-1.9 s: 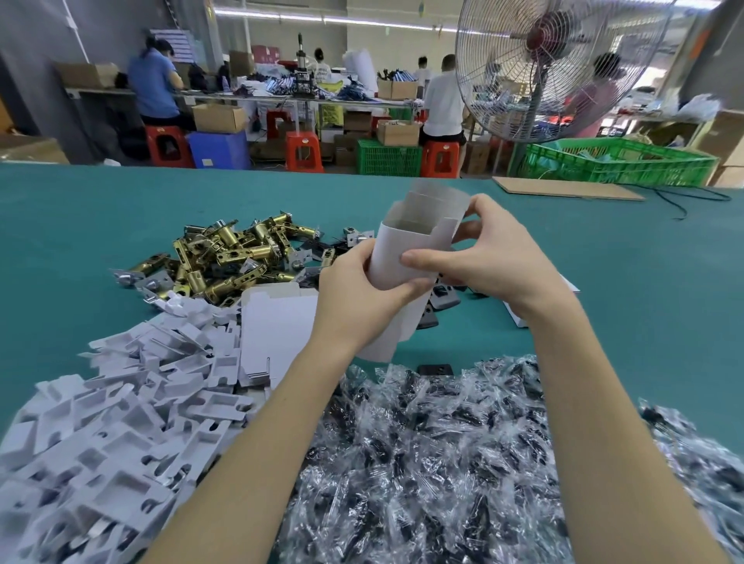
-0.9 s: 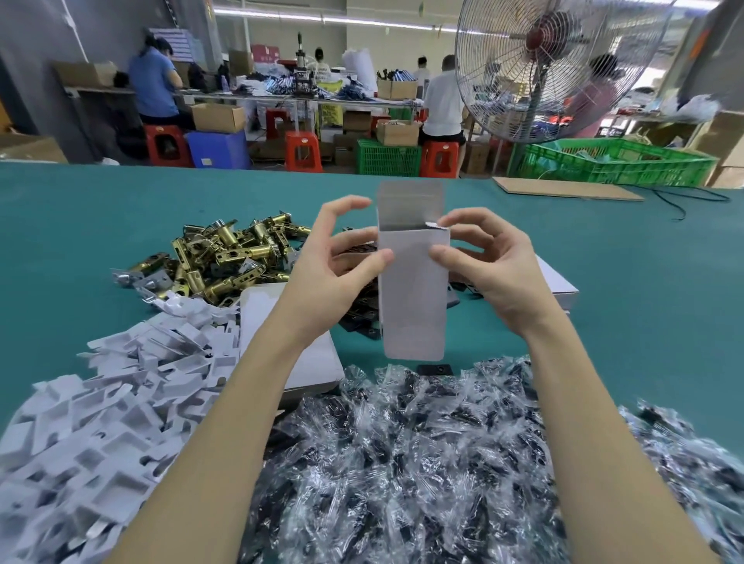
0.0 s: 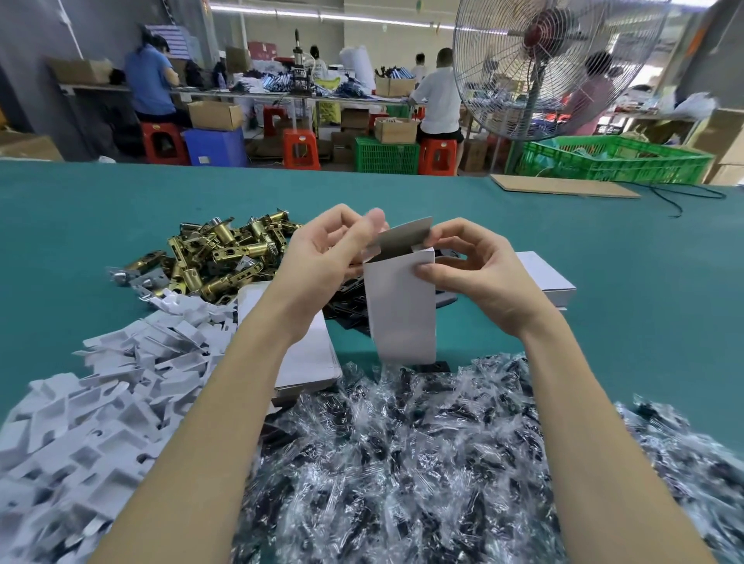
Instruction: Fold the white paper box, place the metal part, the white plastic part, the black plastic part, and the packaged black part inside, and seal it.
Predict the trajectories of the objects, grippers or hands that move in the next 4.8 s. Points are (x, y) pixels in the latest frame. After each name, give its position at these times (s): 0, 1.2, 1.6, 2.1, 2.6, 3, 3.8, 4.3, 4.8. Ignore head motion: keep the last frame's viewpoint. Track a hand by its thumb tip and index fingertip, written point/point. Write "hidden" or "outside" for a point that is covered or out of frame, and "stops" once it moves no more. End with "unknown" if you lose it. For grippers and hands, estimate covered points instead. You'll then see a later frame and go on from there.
white paper box: (401, 297) (433, 301) (432, 300) (438, 301) (430, 303) (431, 300) (430, 304) (425, 309) (427, 290)
left hand: (386, 222)/(372, 246) (394, 242)/(399, 238) (375, 230)/(385, 233) (382, 236)/(393, 227) (385, 233)/(389, 234) (391, 228)/(393, 235) (386, 230)/(384, 242) (380, 238)/(375, 248) (378, 228)/(390, 216)
right hand: (416, 271)/(427, 246) (427, 237)/(418, 219) (421, 246)/(412, 213) (422, 245)/(412, 217) (411, 247)/(399, 221) (412, 244)/(400, 221) (405, 249)/(392, 225) (395, 253)/(380, 228) (419, 233)/(414, 215)

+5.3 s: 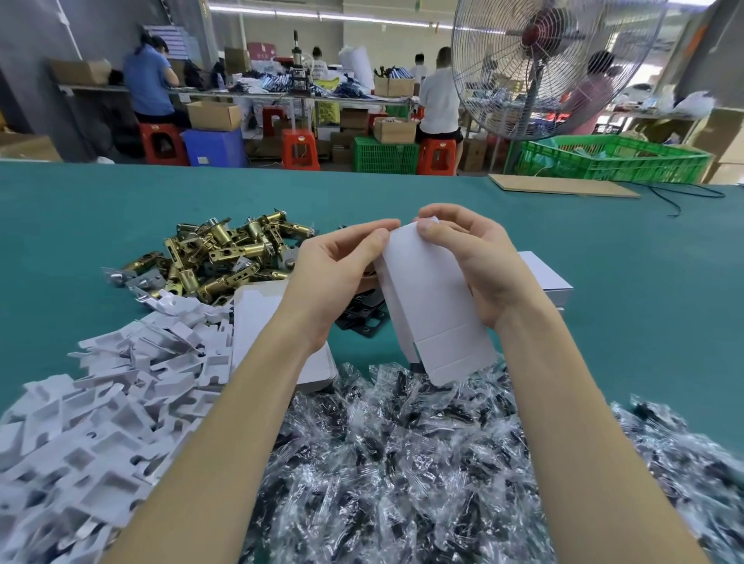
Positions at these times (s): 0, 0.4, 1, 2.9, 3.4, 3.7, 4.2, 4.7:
white paper box: (432, 297) (431, 305) (379, 248) (391, 305) (395, 306) (395, 308) (394, 307) (391, 314)
brass door latch: hidden hidden hidden (270, 189) (418, 218) (422, 223) (421, 234) (388, 273)
left hand: (383, 234)/(398, 226) (378, 247)/(386, 239) (356, 284)/(379, 267) (398, 307)/(368, 307) (403, 311)/(385, 298) (404, 311)/(386, 297) (401, 312)/(394, 288) (401, 310)/(391, 289)
right hand: (417, 226)/(419, 220) (413, 239)/(408, 236) (400, 283)/(395, 273) (287, 156)/(283, 154) (452, 185)/(447, 188) (459, 191)/(455, 190) (427, 177)/(452, 195) (374, 238)/(406, 265)

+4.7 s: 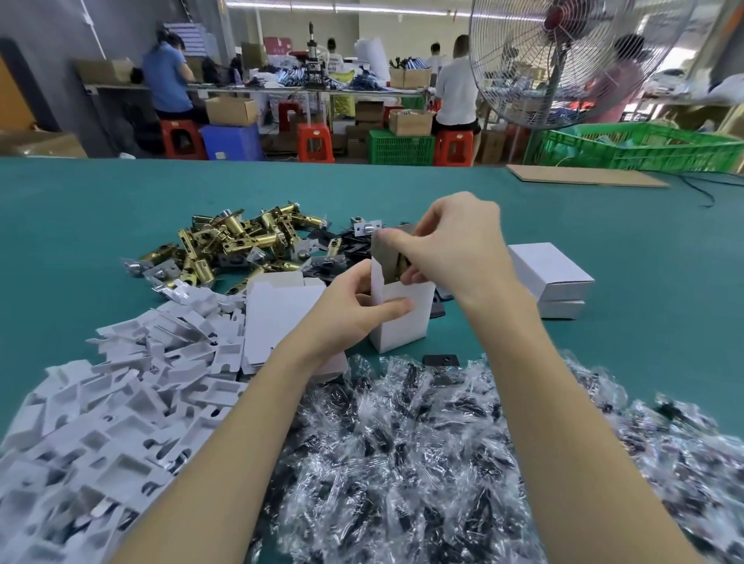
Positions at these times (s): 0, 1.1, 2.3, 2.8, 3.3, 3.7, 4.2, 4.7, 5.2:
white paper box: (402, 305) (412, 293) (410, 245) (411, 260) (412, 276) (409, 264) (406, 271) (405, 267) (390, 260)
white plastic insert: hidden hidden hidden hidden (371, 202) (452, 208) (420, 234) (414, 239) hidden
left hand: (412, 301)/(402, 280) (409, 345)/(408, 308) (376, 319)/(389, 311) unknown
right hand: (385, 227)/(418, 254) (419, 334)/(404, 310) (278, 274)/(275, 279) (212, 330)/(191, 338) (359, 198)/(349, 150) (438, 183)/(440, 188) (422, 218)/(405, 216) (420, 220)/(407, 223) (456, 250)/(450, 229)

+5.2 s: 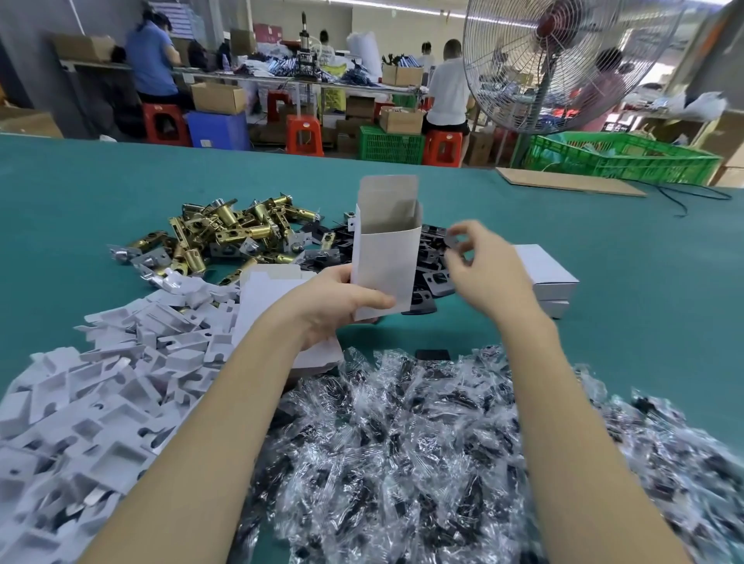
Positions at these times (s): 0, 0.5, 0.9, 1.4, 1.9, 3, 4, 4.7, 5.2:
white paper box: (386, 256) (380, 258) (383, 260) (412, 285) (414, 293) (385, 254) (405, 277) (408, 269) (412, 276)
black plastic plate: (438, 283) (446, 299) (449, 261) (437, 195) hidden hidden hidden hidden hidden
black part in clear bag: hidden hidden hidden hidden hidden (451, 356) (424, 257) hidden hidden
left hand: (392, 306)/(392, 280) (395, 303)/(393, 279) (397, 302)/(394, 281) (417, 329)/(424, 307) (415, 337)/(422, 308) (402, 284)/(395, 272) (414, 308)/(408, 277) (417, 308)/(422, 287) (411, 246)/(426, 282)
right hand: (450, 248)/(445, 228) (430, 310)/(434, 283) (453, 255)/(457, 255) (456, 183)/(446, 184) (433, 242)/(411, 259) (443, 345)/(439, 341) (443, 258)/(423, 255) (434, 225)/(401, 260) (429, 243)/(408, 270)

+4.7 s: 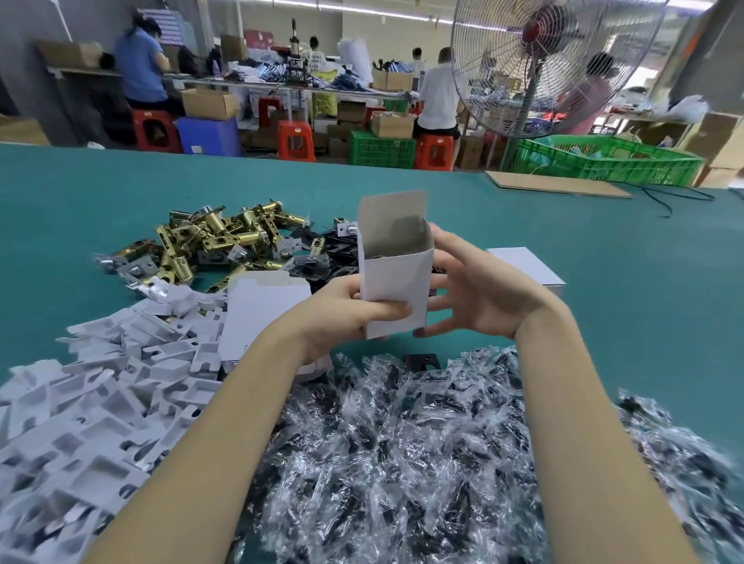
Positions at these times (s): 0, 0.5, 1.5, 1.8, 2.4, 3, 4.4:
white paper box: (395, 274) (400, 281) (393, 293) (390, 295) (395, 290) (393, 292) (407, 261)
left hand: (405, 313)/(410, 291) (397, 252)/(413, 287) (374, 243)/(398, 304) (372, 234)/(401, 305) (375, 228)/(411, 298) (396, 260)/(405, 292) (407, 285)/(405, 279)
right hand: (419, 230)/(389, 266) (416, 248)/(396, 275) (419, 249)/(395, 227) (393, 224)/(389, 236) (399, 229)/(386, 219) (406, 228)/(383, 223) (429, 209)/(424, 200)

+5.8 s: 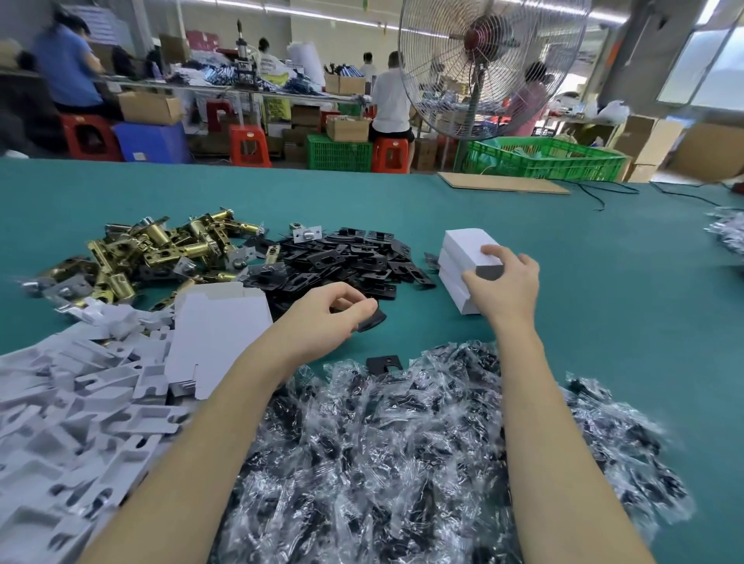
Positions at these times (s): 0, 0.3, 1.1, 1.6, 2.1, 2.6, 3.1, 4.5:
white paper box: (219, 333) (219, 333) (219, 333) (195, 334) (276, 321) (329, 281) (340, 261) (338, 272)
left hand: (374, 296)/(375, 306) (377, 300)/(376, 311) (360, 300)/(358, 314) (303, 320)/(282, 300) (324, 264)/(335, 259) (384, 301)/(335, 232) (375, 309)/(333, 220) (326, 255)/(335, 233)
right hand: (473, 272)/(482, 247) (474, 275)/(484, 248) (357, 301)/(348, 306) (329, 323)/(326, 323) (333, 267)/(317, 269) (386, 254)/(385, 247) (381, 251)/(375, 259) (377, 244)/(367, 217)

